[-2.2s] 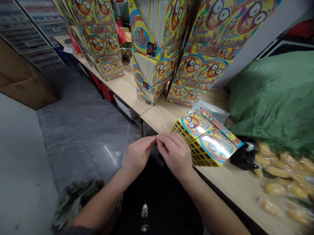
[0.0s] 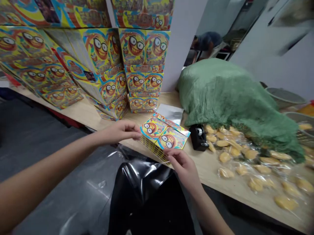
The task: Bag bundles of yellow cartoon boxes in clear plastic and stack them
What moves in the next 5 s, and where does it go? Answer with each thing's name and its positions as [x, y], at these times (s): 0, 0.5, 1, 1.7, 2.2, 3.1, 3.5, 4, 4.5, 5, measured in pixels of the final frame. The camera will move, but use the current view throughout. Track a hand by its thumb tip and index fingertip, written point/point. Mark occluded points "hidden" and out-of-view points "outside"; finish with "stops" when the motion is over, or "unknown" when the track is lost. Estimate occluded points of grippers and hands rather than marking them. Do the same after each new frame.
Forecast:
clear plastic bag: [140, 171] [161, 166] [161, 149] [161, 149] [162, 148] [160, 148] [163, 146] stops
left hand: [141, 138]/[140, 136] [151, 131]/[150, 134] [153, 116]/[150, 119] [151, 115]/[147, 119] [150, 116]/[146, 119] [150, 117]/[145, 119] [152, 116]/[149, 117] stops
right hand: [169, 156]/[168, 155] [185, 143]/[182, 140] [185, 125]/[184, 127] [183, 123]/[185, 128] [183, 123]/[184, 129] [182, 124]/[185, 128] [182, 124]/[186, 128] [183, 123]/[186, 127] [185, 119]/[189, 123] [184, 125]/[187, 128]

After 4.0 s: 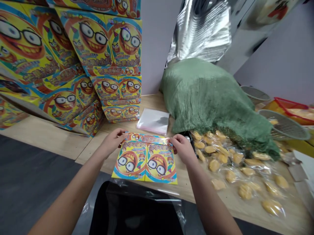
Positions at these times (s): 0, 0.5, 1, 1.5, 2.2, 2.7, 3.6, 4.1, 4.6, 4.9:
clear plastic bag: [146, 176] [144, 175] [146, 172] [147, 175] [147, 171] [146, 167] [146, 172] stops
left hand: [131, 134]/[129, 135] [130, 134]/[128, 134] [129, 134]/[128, 135] [131, 135]/[132, 126] [135, 159]/[132, 143] [137, 134]/[136, 135] [133, 136]/[135, 135] [134, 136]/[134, 136] [133, 132]/[133, 131] [135, 141]/[132, 133]
right hand: [169, 139]/[173, 143] [171, 137]/[175, 142] [170, 140]/[174, 144] [176, 136]/[177, 137] [175, 149]/[172, 140] [150, 136]/[152, 135] [150, 138]/[149, 138] [154, 137]/[155, 139] [162, 136]/[164, 137] [166, 142]/[165, 139]

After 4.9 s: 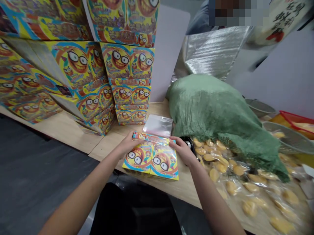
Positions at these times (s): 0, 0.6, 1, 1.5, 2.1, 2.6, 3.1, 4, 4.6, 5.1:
clear plastic bag: [151, 164] [153, 161] [152, 161] [150, 173] [150, 174] [151, 169] [150, 171] [151, 171] [150, 172] [150, 169]
left hand: [143, 137]/[140, 132] [153, 154]/[155, 136] [137, 154]/[134, 137] [122, 152]/[129, 147] [136, 136]/[138, 136] [138, 137]/[140, 138] [143, 139]/[145, 140] [141, 139]/[137, 140] [139, 132]/[136, 135] [138, 132]/[135, 133]
right hand: [170, 142]/[169, 140] [160, 160]/[160, 141] [176, 160]/[176, 146] [182, 164]/[181, 156] [150, 138]/[151, 139] [152, 137]/[150, 137] [148, 136]/[146, 137] [181, 147]/[176, 144] [172, 140]/[173, 143] [171, 139]/[174, 143]

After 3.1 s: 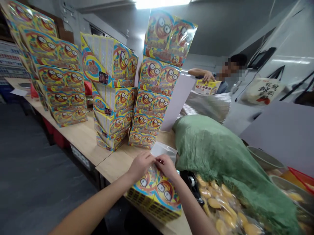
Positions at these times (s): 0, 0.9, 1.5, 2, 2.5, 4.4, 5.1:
bundle of yellow cartoon boxes: [155, 193] [155, 193] [155, 193] [155, 193] [155, 193] [149, 171] [149, 174]
clear plastic bag: [155, 195] [158, 192] [155, 194] [156, 192] [156, 189] [149, 183] [153, 166]
left hand: [154, 160]/[155, 161] [155, 159]/[150, 159] [151, 153]/[147, 155] [150, 153]/[145, 154] [149, 153]/[145, 154] [141, 160]/[136, 147] [143, 155]/[144, 155]
right hand: [157, 159]/[155, 159] [187, 175]/[182, 173] [178, 167]/[179, 171] [178, 167]/[179, 172] [176, 167]/[179, 172] [181, 175]/[172, 177] [181, 150]/[179, 146]

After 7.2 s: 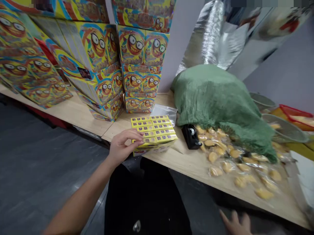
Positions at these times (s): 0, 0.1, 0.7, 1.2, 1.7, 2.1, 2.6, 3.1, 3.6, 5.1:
bundle of yellow cartoon boxes: [154, 133] [154, 133] [154, 130] [166, 140] [164, 141] [161, 142] [162, 141] [167, 125] [171, 124] [171, 124]
clear plastic bag: [154, 136] [155, 138] [155, 132] [167, 137] [164, 139] [160, 140] [162, 139] [166, 125] [167, 125] [169, 128]
left hand: [142, 142]/[142, 142] [143, 144]/[144, 144] [131, 109]/[138, 115] [154, 127]/[155, 120] [168, 119]/[164, 120] [160, 120]/[156, 122] [157, 114]/[158, 118] [151, 138]/[156, 136] [154, 132]/[153, 133] [155, 122]/[152, 124]

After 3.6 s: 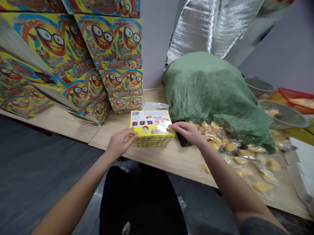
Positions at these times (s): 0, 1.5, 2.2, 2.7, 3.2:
left hand: [136, 136]/[137, 137] [138, 125]/[136, 126] [136, 122]/[136, 124] [137, 121]/[136, 124] [135, 121]/[131, 118]
right hand: [174, 128]/[170, 129] [176, 125]/[174, 127] [175, 125]/[173, 126] [174, 122]/[172, 124] [173, 122]/[176, 121]

